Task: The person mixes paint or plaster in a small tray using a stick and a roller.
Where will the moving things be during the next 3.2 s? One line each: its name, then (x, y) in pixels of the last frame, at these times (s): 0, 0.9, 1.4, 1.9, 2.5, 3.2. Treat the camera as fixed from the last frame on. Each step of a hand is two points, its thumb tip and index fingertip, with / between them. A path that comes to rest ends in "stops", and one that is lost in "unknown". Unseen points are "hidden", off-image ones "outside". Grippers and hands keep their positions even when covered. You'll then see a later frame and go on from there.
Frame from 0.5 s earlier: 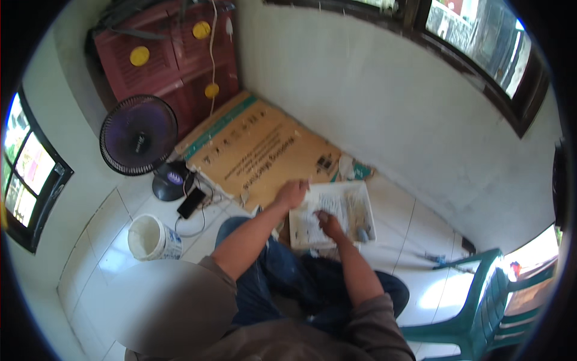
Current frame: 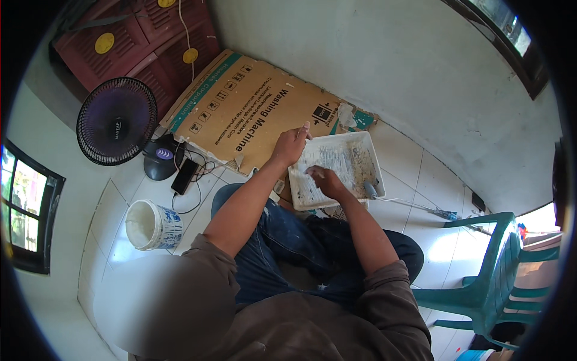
small paint-covered mixing tool: (312, 172) (366, 160) (348, 158) (350, 160) (360, 154) (352, 152)
left hand: (307, 124)/(308, 141) (315, 143)/(307, 145) (314, 143)/(306, 144) (316, 144)/(308, 144) (314, 144)/(307, 145) (313, 152)/(306, 152)
right hand: (315, 172)/(312, 170) (359, 157)/(359, 156) (343, 159)/(342, 157) (346, 159)/(348, 160) (357, 153)/(356, 153) (347, 148)/(346, 153)

